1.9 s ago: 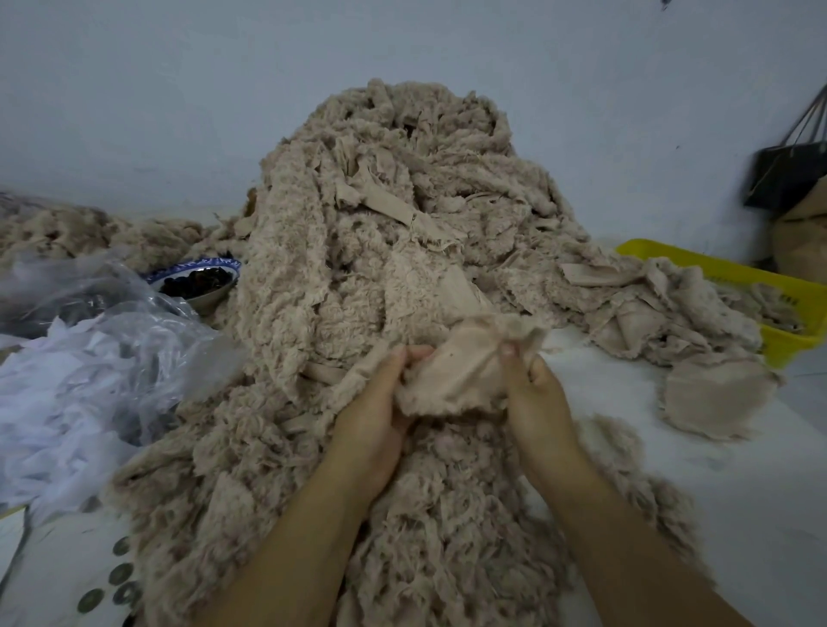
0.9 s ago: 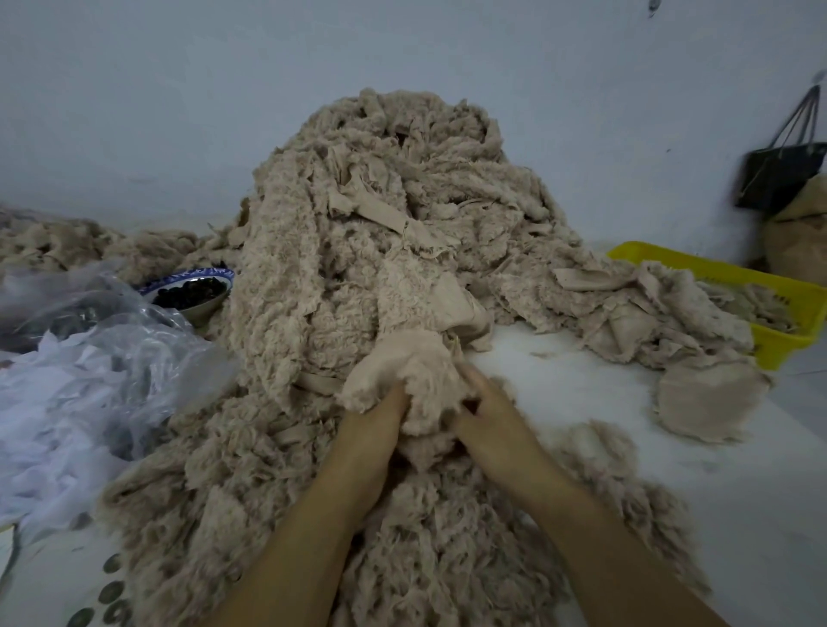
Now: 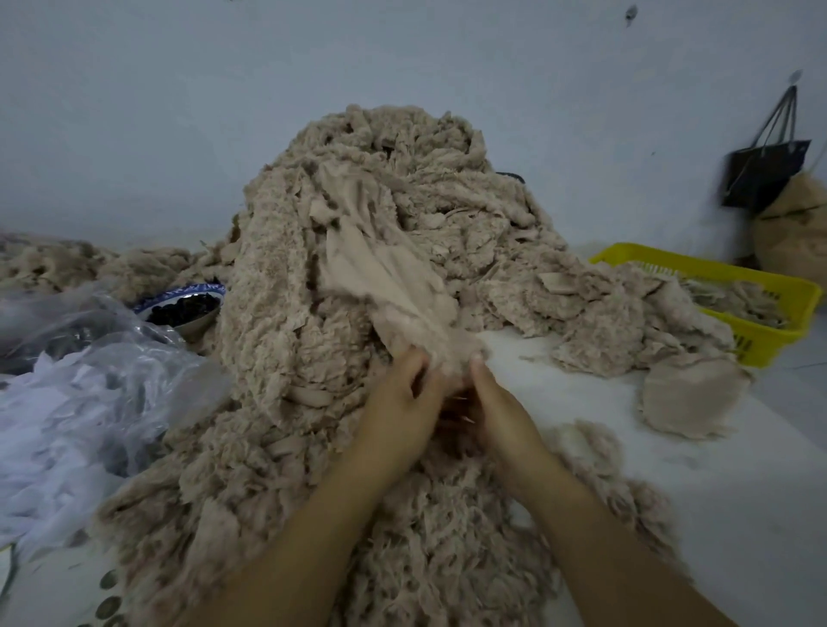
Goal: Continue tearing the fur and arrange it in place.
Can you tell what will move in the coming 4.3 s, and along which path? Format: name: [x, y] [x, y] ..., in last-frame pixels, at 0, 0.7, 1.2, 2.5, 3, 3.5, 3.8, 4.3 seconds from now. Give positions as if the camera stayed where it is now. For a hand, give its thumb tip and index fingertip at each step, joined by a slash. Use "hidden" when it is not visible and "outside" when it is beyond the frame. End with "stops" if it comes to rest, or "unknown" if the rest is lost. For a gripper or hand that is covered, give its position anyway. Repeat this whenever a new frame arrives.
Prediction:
long beige fur strip: [394, 284] [385, 293] [388, 306] [380, 310] [378, 311] [366, 315] [363, 314] [370, 306]
left hand: [445, 365]/[430, 391] [311, 370]/[312, 366] [368, 323]/[381, 344] [400, 362]/[423, 378] [436, 358]/[445, 407] [314, 342]/[332, 332] [308, 336]/[335, 329] [446, 401]/[425, 424]
right hand: [465, 353]/[431, 369] [482, 366]/[486, 398] [387, 426]/[420, 456] [460, 372]/[453, 386] [434, 394]/[442, 429] [461, 386]/[472, 421] [503, 348]/[487, 354] [463, 363]/[463, 402]

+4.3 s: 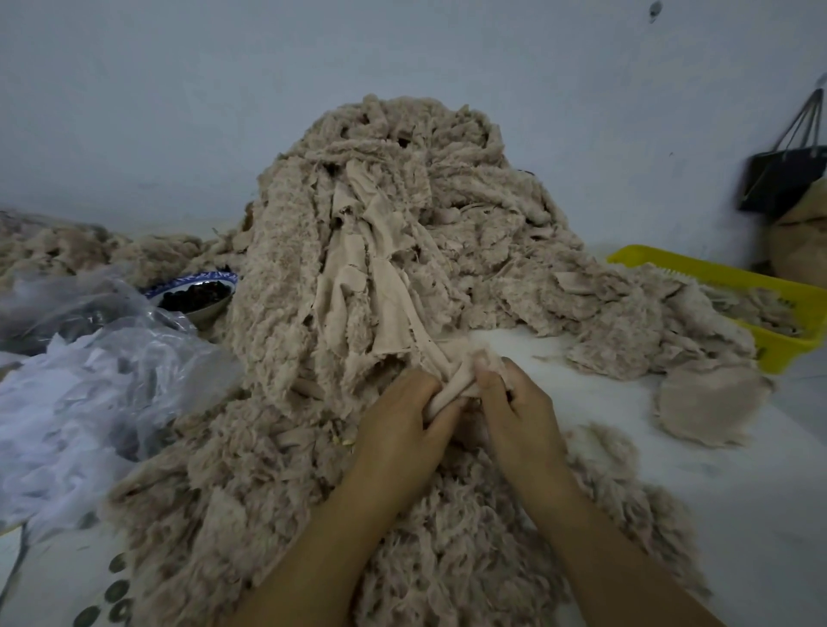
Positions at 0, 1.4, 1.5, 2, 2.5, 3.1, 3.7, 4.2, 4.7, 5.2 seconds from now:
wide beige fur piece: hidden hidden hidden hidden [488, 377] [479, 394] [409, 363] [440, 392] [463, 383] [459, 414]
left hand: [459, 396]/[437, 417] [422, 368]/[437, 387] [446, 391]/[469, 411] [520, 483]/[468, 496] [381, 359]/[406, 356] [440, 406]/[422, 328] [343, 350]/[371, 341] [431, 372]/[445, 422] [443, 365]/[465, 394] [444, 374]/[453, 399]
right hand: [478, 357]/[476, 397] [452, 360]/[428, 385] [431, 379]/[412, 400] [499, 370]/[469, 386] [532, 374]/[502, 357] [513, 354]/[461, 349] [547, 367]/[518, 369] [440, 369]/[442, 396] [482, 357]/[463, 352] [482, 342]/[436, 365]

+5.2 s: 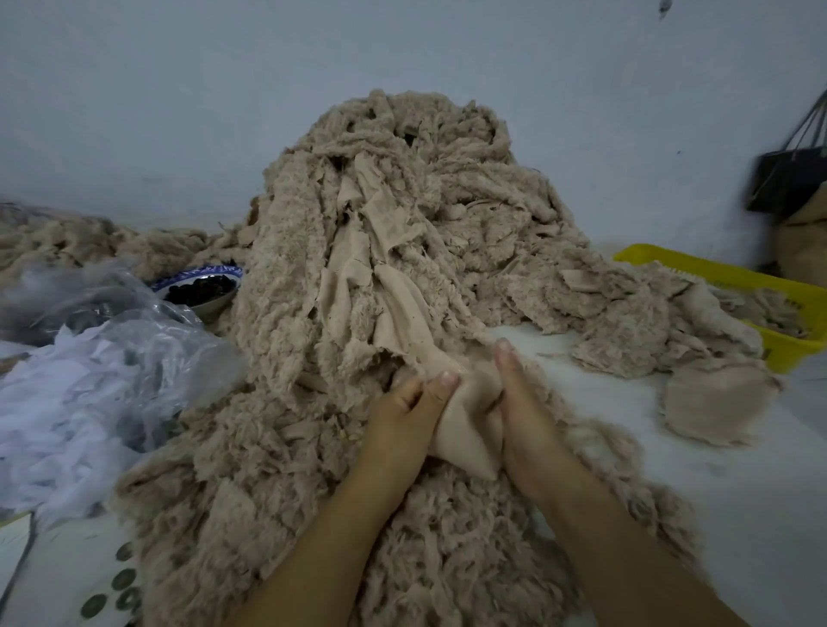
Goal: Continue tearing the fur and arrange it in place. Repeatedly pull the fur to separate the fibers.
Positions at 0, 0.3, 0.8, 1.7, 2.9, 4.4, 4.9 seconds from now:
wide beige fur piece: [465, 411] [462, 414] [463, 387] [491, 352] [452, 414] [459, 382] [459, 385]
left hand: [450, 370]/[458, 396] [441, 368]/[481, 383] [320, 353]/[364, 342] [419, 362]/[419, 388] [427, 374]/[450, 372] [487, 397]/[465, 414] [422, 355]/[436, 423]
right hand: [489, 338]/[441, 361] [462, 353]/[441, 381] [489, 346]/[482, 375] [522, 350]/[510, 348] [523, 338]/[500, 369] [485, 351]/[452, 350] [460, 384]/[458, 373]

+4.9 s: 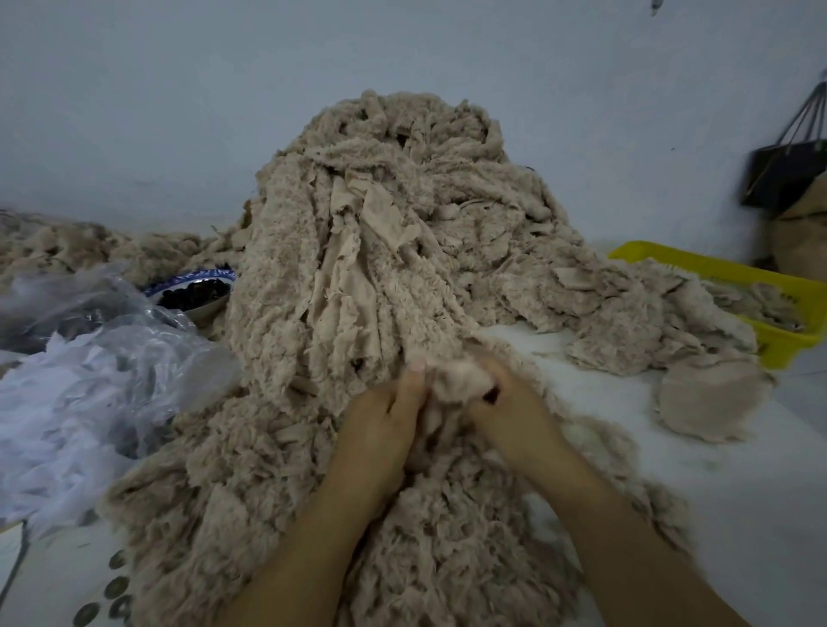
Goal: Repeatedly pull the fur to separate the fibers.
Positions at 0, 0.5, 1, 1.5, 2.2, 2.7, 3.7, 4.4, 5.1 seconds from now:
wide beige fur piece: [455, 385] [673, 331] stops
ragged beige fur piece: hidden hidden [443, 346] [414, 360] [425, 347] [476, 357] [456, 396] [459, 377] [463, 391]
long beige fur strip: [377, 291] [385, 304] [384, 295] [378, 278] [393, 283] [356, 286] [362, 308] stops
left hand: [414, 356]/[430, 424] [423, 388]/[420, 392] [476, 423]/[476, 443] [379, 319]/[387, 325] [370, 347]/[380, 382] [378, 355]/[377, 387] [451, 388]/[449, 372] [444, 328]/[449, 351] [460, 372]/[465, 381]
right hand: [454, 384]/[451, 373] [456, 373]/[453, 369] [468, 369]/[494, 394] [407, 409]/[442, 441] [480, 367]/[460, 387] [582, 347]/[565, 351] [462, 376]/[464, 405] [491, 328]/[464, 344] [488, 322]/[498, 363]

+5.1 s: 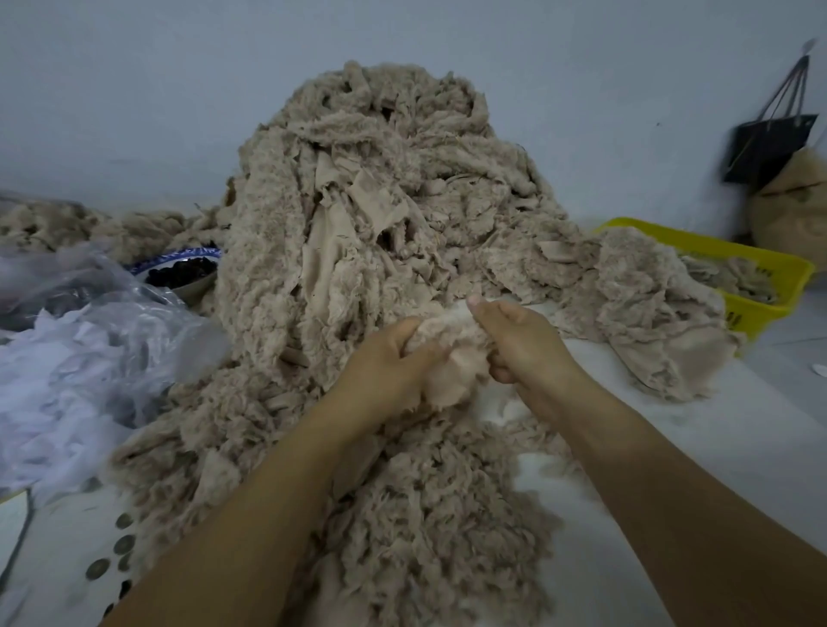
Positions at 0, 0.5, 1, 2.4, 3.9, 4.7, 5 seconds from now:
ragged beige fur piece: [448, 356] [406, 361] [373, 316] [405, 344] [392, 369] [418, 361] [435, 373]
left hand: [446, 337]/[450, 346] [393, 319]/[415, 328] [322, 297]/[382, 276] [438, 324]/[452, 334] [385, 336]/[412, 330] [363, 317]/[403, 321] [445, 343]/[441, 340]
right hand: [472, 290]/[481, 329] [514, 288]/[502, 326] [402, 370]/[401, 350] [451, 354]/[438, 361] [524, 298]/[504, 374] [484, 304]/[446, 329] [474, 306]/[439, 328]

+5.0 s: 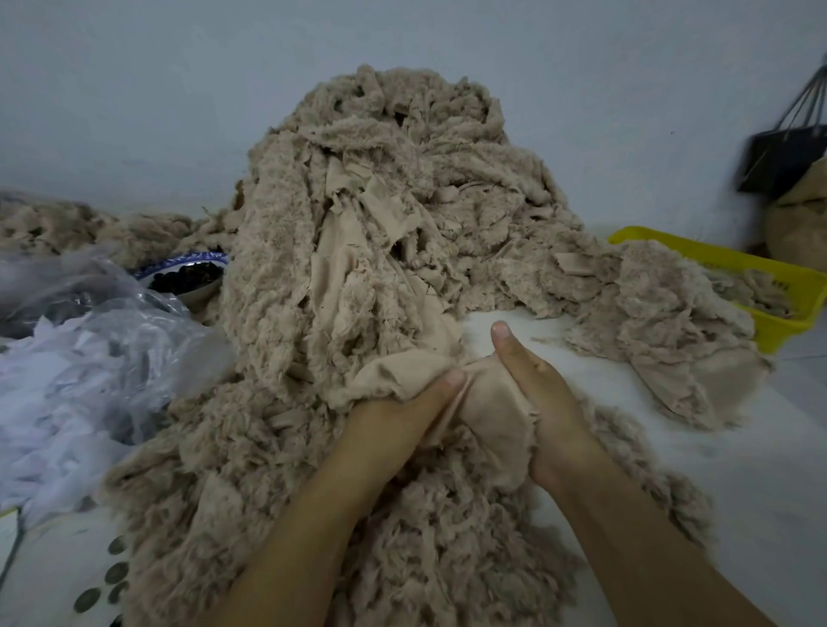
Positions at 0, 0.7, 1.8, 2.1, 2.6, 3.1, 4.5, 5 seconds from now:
ragged beige fur piece: [452, 401] [440, 370] [678, 287] stops
long beige fur strip: [375, 284] [375, 284] [378, 280] [379, 286] [393, 283] [397, 282] [402, 313] [413, 321]
left hand: [464, 369]/[457, 361] [391, 336]/[421, 333] [391, 333]/[378, 343] [395, 328]/[385, 348] [475, 401]/[482, 396] [463, 323]/[450, 356] [377, 315]/[397, 310] [446, 357]/[459, 355]
right hand: [494, 326]/[455, 348] [500, 329]/[459, 333] [517, 333]/[497, 336] [458, 364]/[443, 373] [472, 337]/[430, 355] [462, 358]/[446, 391] [551, 337]/[530, 379] [518, 323]/[489, 349]

